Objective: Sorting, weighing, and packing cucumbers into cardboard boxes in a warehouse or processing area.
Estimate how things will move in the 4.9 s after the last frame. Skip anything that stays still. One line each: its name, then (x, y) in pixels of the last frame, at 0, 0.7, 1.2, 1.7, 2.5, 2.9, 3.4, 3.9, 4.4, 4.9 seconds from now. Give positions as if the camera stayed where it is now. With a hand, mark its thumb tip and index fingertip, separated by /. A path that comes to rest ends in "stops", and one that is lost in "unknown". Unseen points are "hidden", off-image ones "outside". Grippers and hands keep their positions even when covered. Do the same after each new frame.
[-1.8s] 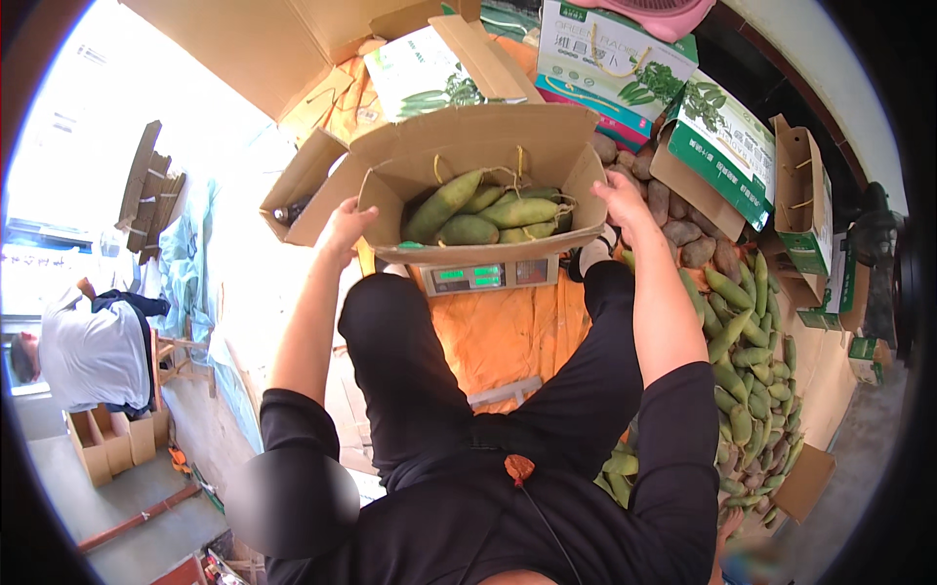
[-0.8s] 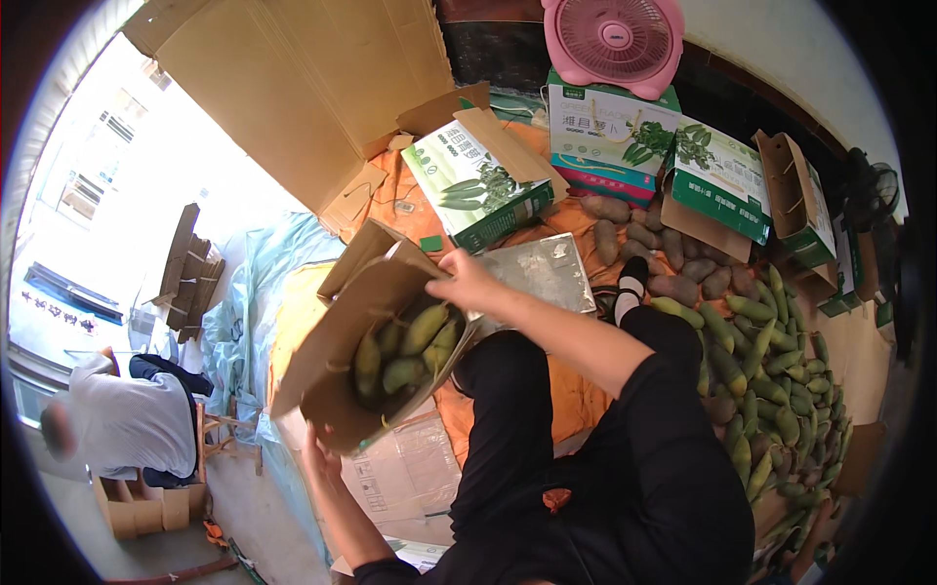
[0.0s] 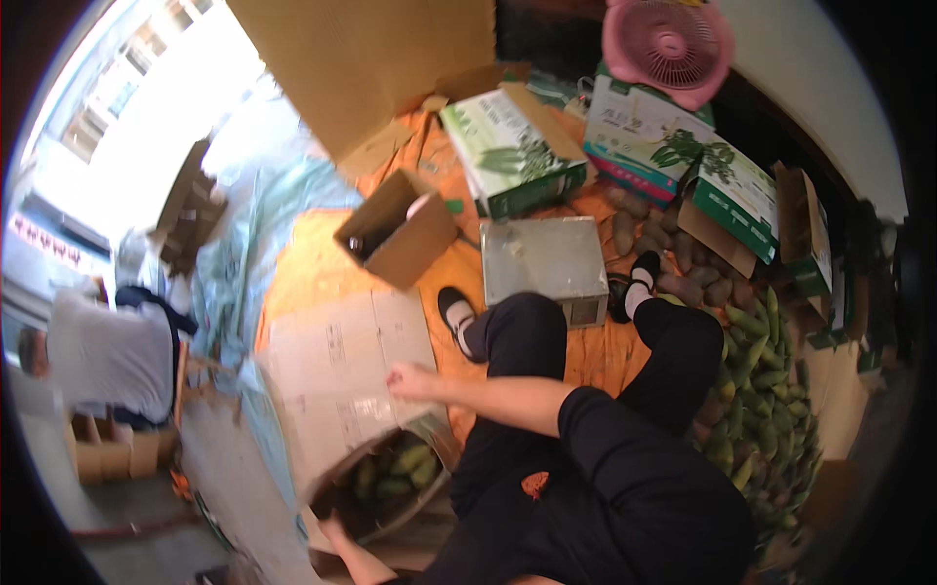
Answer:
cardboard produce box with rope handles: (384, 480) (365, 489) (377, 490) (372, 489) (445, 482) stops
green and white cardboard produce box: (804, 234) (804, 234) (804, 234) (804, 234) (804, 234) (804, 234) (804, 234) (804, 228) (811, 231) (823, 262)
left hand: (335, 505)/(322, 505) (451, 404)/(441, 396) (451, 446)/(437, 428) (424, 460)/(434, 449) (478, 280)/(479, 265) (540, 279)/(542, 255) (516, 272)/(515, 250) (505, 270)/(506, 247) (508, 275)/(505, 253) (496, 283)/(492, 262)
right hand: (390, 388)/(387, 381) (624, 215)/(615, 210) (640, 245)/(635, 240) (627, 253)/(621, 249) (673, 226)/(664, 222) (752, 258)/(751, 255) (793, 283)/(801, 287) (796, 267)/(808, 280) (822, 269)/(832, 285) (865, 340)/(868, 322)

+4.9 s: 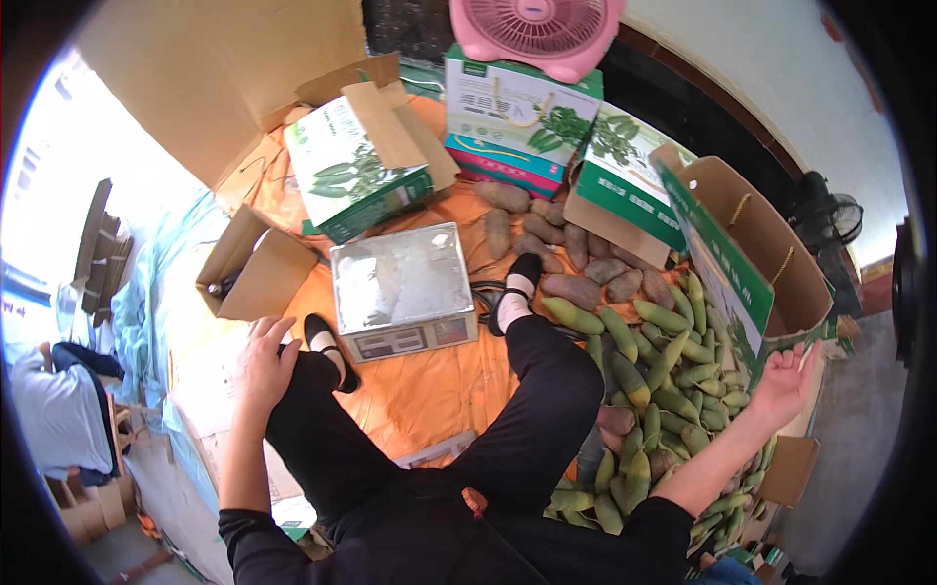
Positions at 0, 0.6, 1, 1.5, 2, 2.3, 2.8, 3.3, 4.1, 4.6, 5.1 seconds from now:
green and white cardboard produce box: (750, 263) (374, 332) (319, 361) (297, 223) (383, 257) (394, 258) (381, 255) (375, 249) (386, 251) (392, 251) (382, 249)
plump green cucumber: hidden hidden hidden hidden hidden (638, 485) (638, 485) (640, 472) (551, 277) (452, 273) (385, 271)
left hand: (294, 343)/(289, 320) (288, 368)/(336, 331) (301, 308)/(330, 284) (322, 287)/(326, 270) (365, 316)/(369, 307) (364, 316)/(372, 286) (297, 331)/(297, 295) (296, 325)/(299, 295) (312, 323)/(320, 313) (311, 318)/(317, 310) (305, 313)/(309, 305)
right hand: (810, 362)/(815, 335) (594, 333)/(621, 277) (484, 422)/(515, 385) (580, 393)/(582, 379) (633, 381)/(634, 373) (609, 400)/(610, 394) (608, 471)/(617, 462) (624, 494)/(650, 488) (556, 333)/(575, 281) (373, 289)/(377, 272) (593, 363)/(600, 347)

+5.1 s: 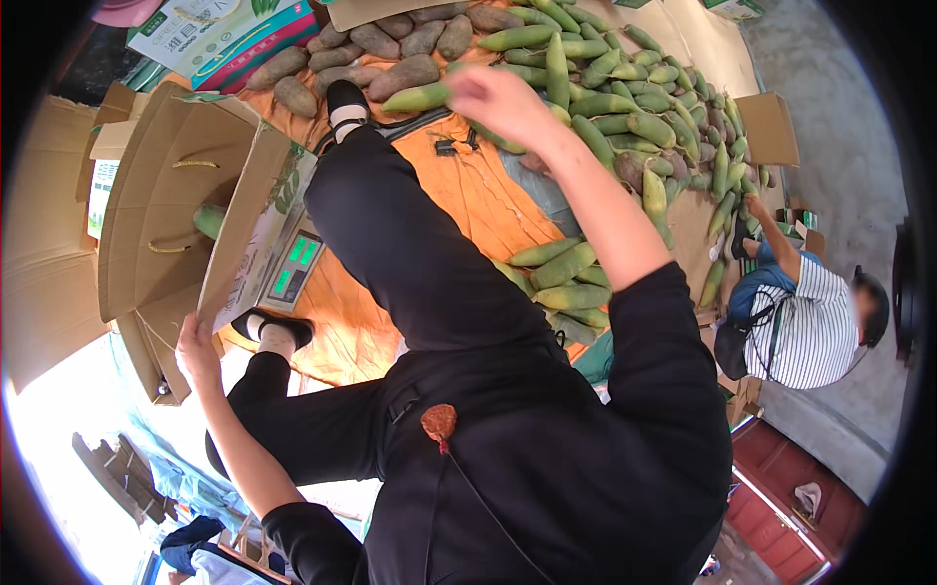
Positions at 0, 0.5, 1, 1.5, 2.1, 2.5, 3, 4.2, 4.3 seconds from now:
green and white cardboard produce box: (205, 212) (204, 214) (205, 210) (194, 211) (185, 227) (192, 210) (193, 221) (210, 210) (207, 213)
green cucumber with cut end: (564, 265) (570, 263) (566, 259) (485, 113) (90, 264) (145, 254) (179, 187) hidden hidden
left hand: (201, 325)/(200, 316) (202, 323)/(201, 316) (205, 323)/(203, 314) (211, 318)/(210, 308) (217, 322)/(221, 310) (218, 322)/(224, 310) (216, 318)/(220, 307) (208, 324)/(206, 313) (207, 325)/(206, 313)
right hand: (453, 112)/(449, 93) (552, 283)/(546, 271) (554, 266)/(549, 253) (498, 127)/(509, 88) (148, 234)/(123, 179) (182, 244)/(157, 214) (231, 175)/(207, 151) (539, 267)/(540, 252) (542, 278)/(543, 260)

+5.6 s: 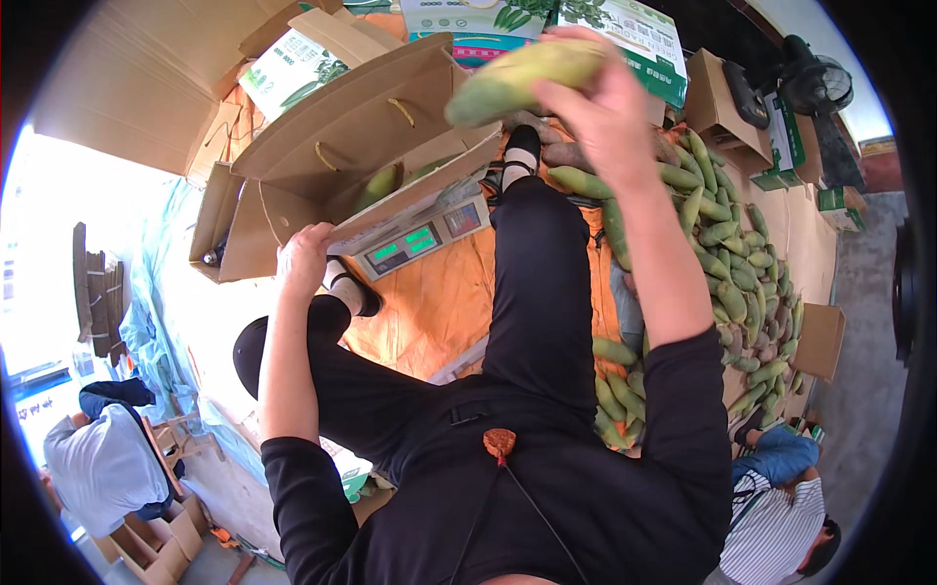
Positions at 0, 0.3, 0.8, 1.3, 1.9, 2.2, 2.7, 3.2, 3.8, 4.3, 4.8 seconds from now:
long yellow-green cucumber: (524, 80) (400, 146) (409, 160) stops
slender green cucumber: (612, 351) (612, 351) (612, 351) (605, 359) (614, 332) (619, 318) (609, 128) (353, 174) stops
pale green cucumber: hidden hidden hidden hidden (610, 394) (610, 394) (610, 394) (610, 394) (610, 394) (613, 361) (613, 302)
left hand: (325, 241)/(329, 228) (327, 239)/(332, 228) (327, 233)/(330, 222) (313, 244)/(317, 233) (330, 241)/(336, 235) (329, 243)/(336, 234) (326, 244)/(282, 200) (331, 243)/(290, 200) (338, 252)/(313, 211) (356, 265)/(320, 222) (349, 274)/(311, 232)
right hand: (538, 85)/(552, 34) (401, 148)/(396, 100) (615, 283)/(619, 272) (578, 353)/(577, 347) (600, 345)/(601, 341) (626, 306)/(632, 294) (669, 149)/(679, 123) (522, 137)/(520, 118) (587, 329)/(591, 324) (551, 363)/(563, 350) (555, 317)/(560, 312)

